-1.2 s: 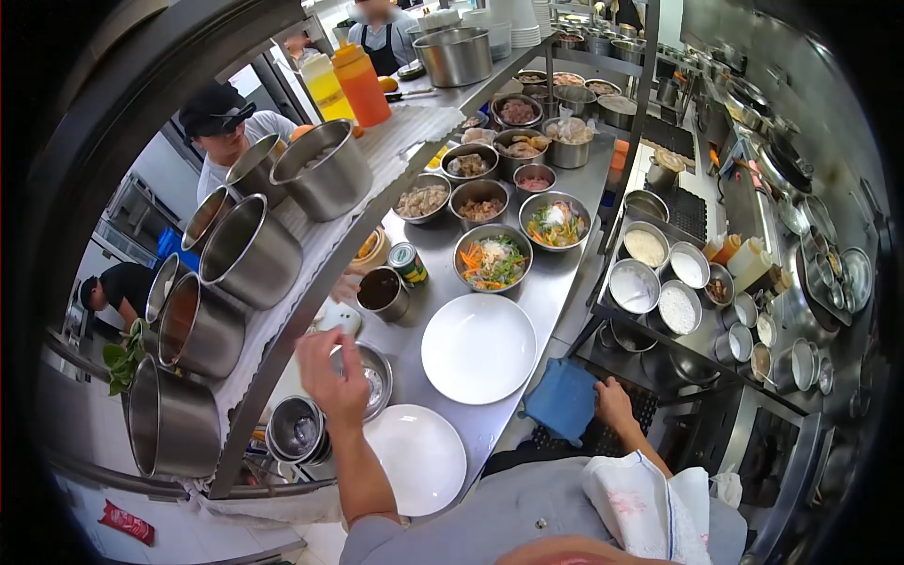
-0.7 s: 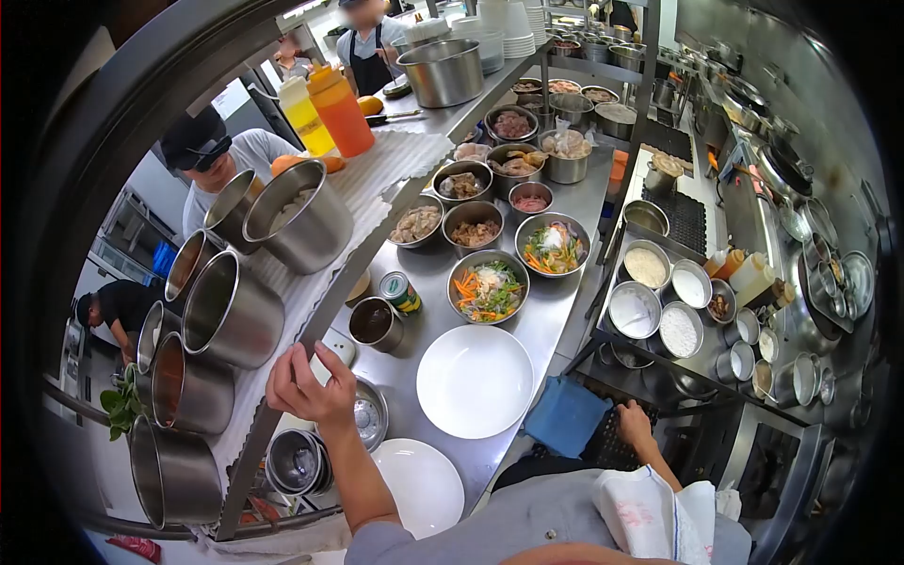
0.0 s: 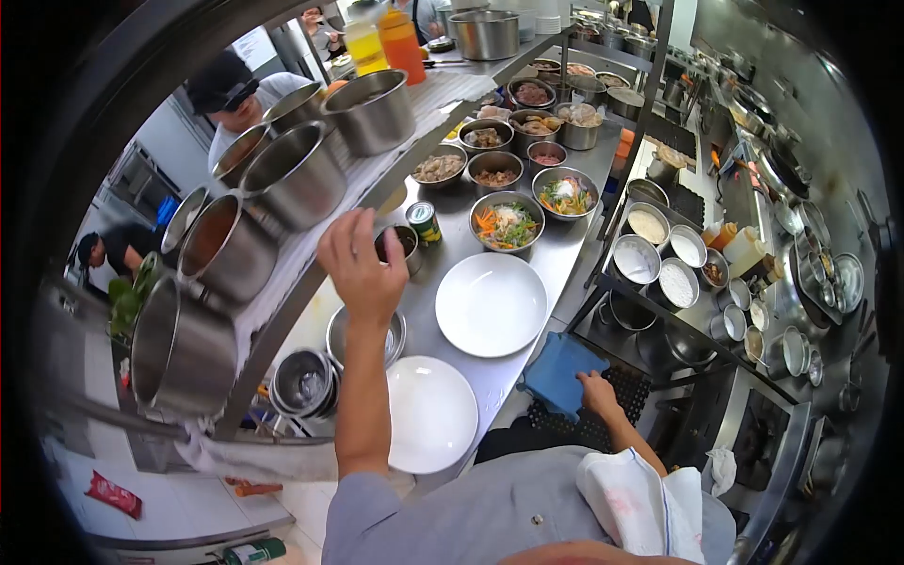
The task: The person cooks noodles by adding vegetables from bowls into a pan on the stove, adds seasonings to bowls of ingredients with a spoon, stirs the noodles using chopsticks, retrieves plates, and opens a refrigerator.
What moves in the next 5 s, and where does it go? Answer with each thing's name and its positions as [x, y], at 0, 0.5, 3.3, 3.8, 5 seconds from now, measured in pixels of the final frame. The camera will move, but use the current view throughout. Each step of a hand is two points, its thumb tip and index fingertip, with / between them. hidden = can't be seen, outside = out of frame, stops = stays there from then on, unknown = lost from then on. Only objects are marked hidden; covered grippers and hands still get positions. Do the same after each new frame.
gray refrigerator door: hidden hidden [168, 150] [198, 136] [174, 154]
left hand: [385, 235]/[371, 214] [392, 539]/[357, 515] [153, 151]/[155, 148] [196, 121]/[194, 122] [159, 175]/[161, 173]
right hand: [587, 394]/[579, 380] [542, 498]/[532, 487] [225, 190]/[229, 186] [223, 182]/[228, 180] [191, 180]/[196, 177]

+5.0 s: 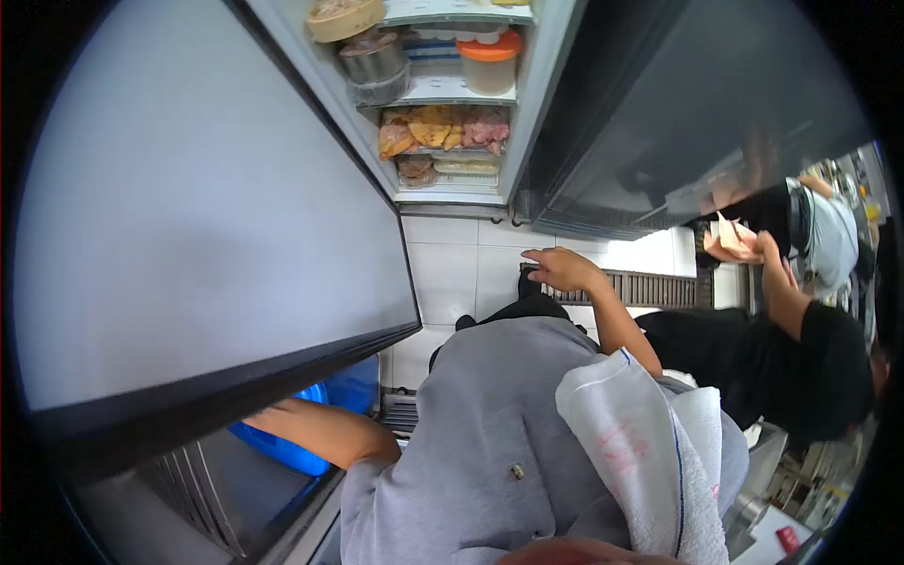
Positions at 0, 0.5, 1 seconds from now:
gray refrigerator door: [219, 233] [133, 77] hidden
left hand: [247, 399]/[235, 373] [315, 378]/[308, 307] unknown
right hand: [532, 276]/[525, 254] [586, 329]/[587, 310] unknown

